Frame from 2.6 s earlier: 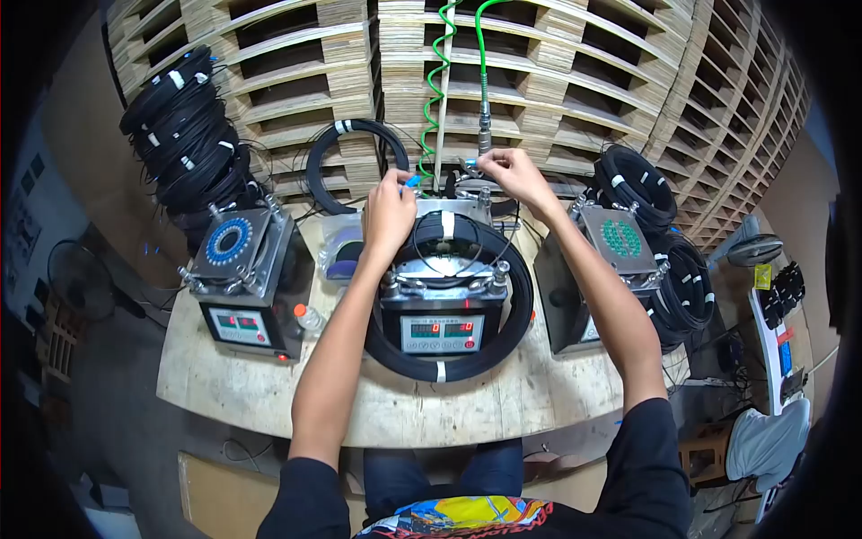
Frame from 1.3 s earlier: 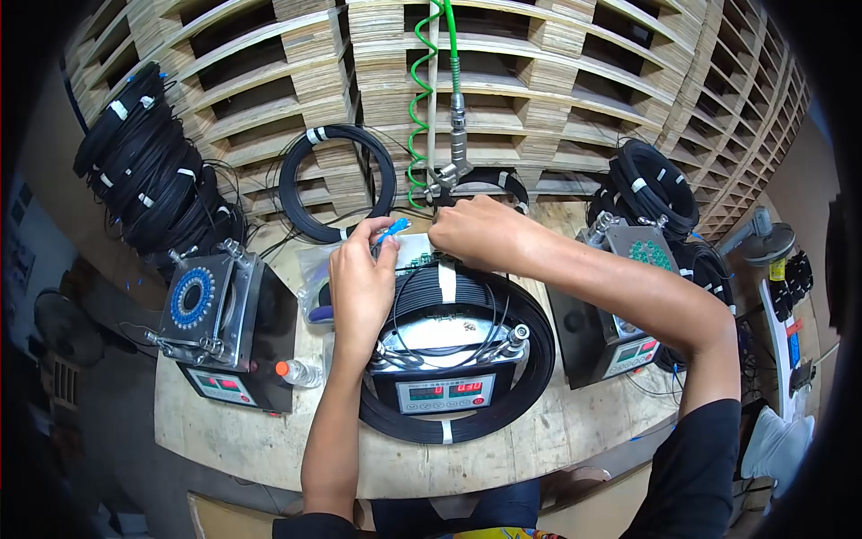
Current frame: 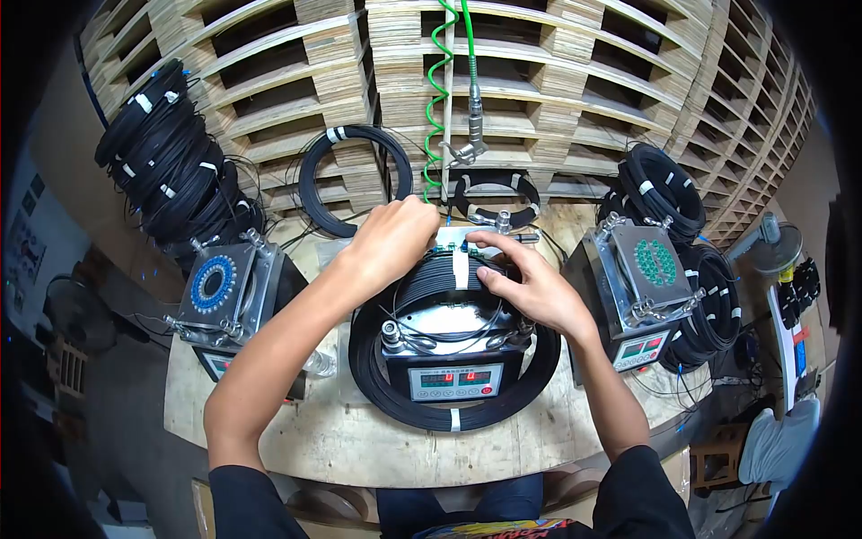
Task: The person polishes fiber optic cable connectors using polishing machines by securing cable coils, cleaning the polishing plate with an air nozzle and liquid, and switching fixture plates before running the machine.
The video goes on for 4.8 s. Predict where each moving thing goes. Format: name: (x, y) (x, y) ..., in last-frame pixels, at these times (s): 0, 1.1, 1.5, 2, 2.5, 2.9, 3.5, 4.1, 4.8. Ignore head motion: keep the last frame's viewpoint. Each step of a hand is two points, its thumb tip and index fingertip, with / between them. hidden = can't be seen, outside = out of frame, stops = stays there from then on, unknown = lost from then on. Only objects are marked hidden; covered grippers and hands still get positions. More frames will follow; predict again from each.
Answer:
blue fiber connector: (447, 221) hidden hidden hidden hidden hidden (434, 239) (434, 239) hidden
left hand: (420, 235)/(417, 237) (446, 224)/(445, 225) (435, 233)/(443, 229) (470, 213)/(461, 222) (458, 222)/(455, 225) (455, 222)/(453, 224) (448, 228)/(465, 225) (440, 231)/(463, 229) (415, 205)/(420, 208)
right hand: (479, 271)/(471, 244) (493, 262)/(480, 253) (495, 261)/(482, 253) (527, 226)/(518, 216) (476, 222)/(497, 218) (492, 196)/(503, 218) (515, 207)/(505, 197) (506, 208)/(495, 199) (538, 271)/(533, 254)

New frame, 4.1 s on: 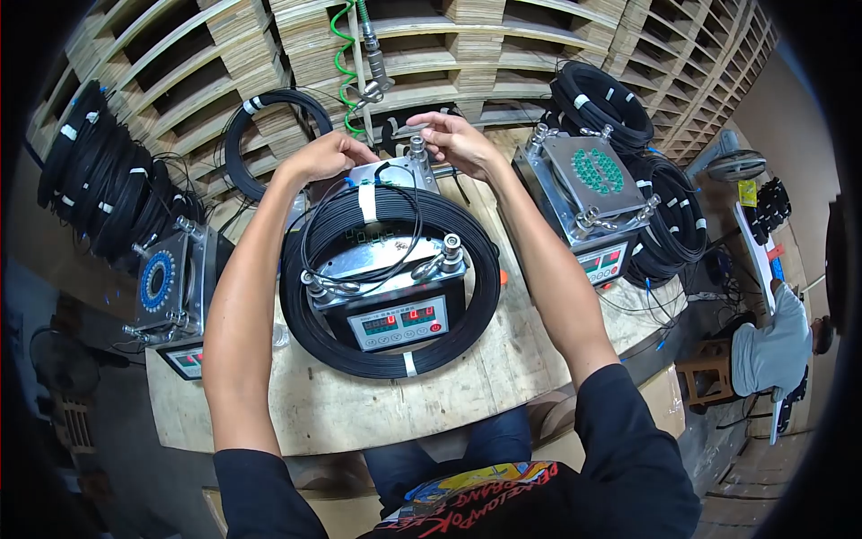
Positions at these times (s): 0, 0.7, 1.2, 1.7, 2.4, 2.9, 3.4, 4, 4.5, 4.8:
left hand: (355, 172)/(379, 166) (328, 153)/(336, 155) (284, 155)/(298, 158) (289, 157)/(297, 172) (301, 178)/(293, 150) (363, 317)/(335, 291) (300, 314)/(291, 307) (299, 311)/(298, 315) (299, 303)/(282, 291) (296, 305)/(280, 269)
right hand: (419, 136)/(407, 129) (452, 189)/(445, 173) (458, 204)/(448, 194) (460, 209)/(446, 195) (462, 210)/(448, 198) (462, 210)/(449, 199) (461, 207)/(449, 198) (461, 207)/(451, 198) (469, 233)/(465, 222) (430, 306)/(429, 268)

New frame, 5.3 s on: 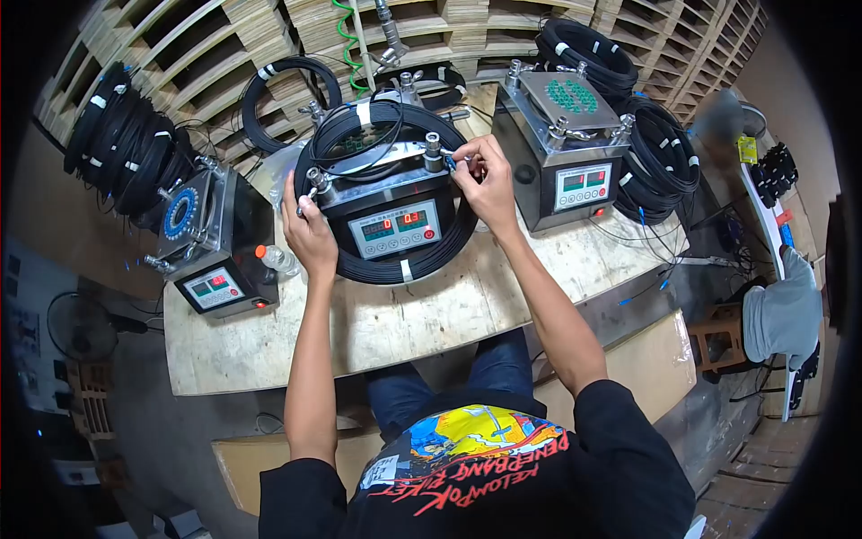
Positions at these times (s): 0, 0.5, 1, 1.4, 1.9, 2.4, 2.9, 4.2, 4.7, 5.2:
left hand: (304, 197)/(292, 173) (305, 198)/(291, 175) (305, 198)/(291, 174) (305, 198)/(290, 176) (306, 198)/(288, 176) (310, 200)/(285, 180) (312, 201)/(292, 184) (279, 147)/(278, 163) (298, 104)/(305, 119) (311, 117)/(293, 107)
right hand: (460, 164)/(458, 158) (451, 169)/(457, 151) (456, 157)/(456, 154) (443, 190)/(466, 145) (426, 238)/(398, 198) (429, 216)/(426, 187) (480, 136)/(464, 165) (457, 90)/(466, 103) (409, 70)/(415, 81) (407, 82)/(415, 73)

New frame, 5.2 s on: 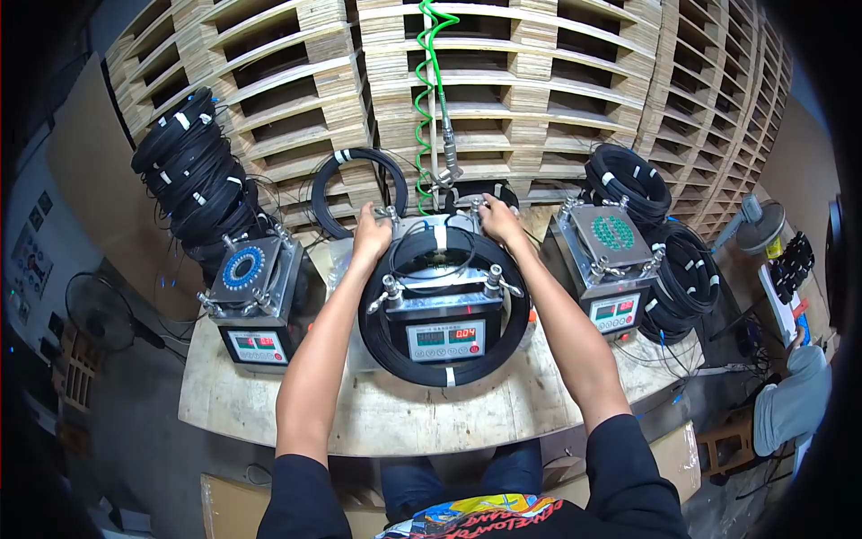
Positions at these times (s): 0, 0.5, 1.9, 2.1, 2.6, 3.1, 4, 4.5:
left hand: (387, 220)/(370, 205) (389, 209)/(382, 216) (397, 220)/(385, 204) (395, 220)/(383, 208) (398, 221)/(384, 209) (407, 221)/(378, 206) (404, 222)/(382, 210) (395, 220)/(380, 212)

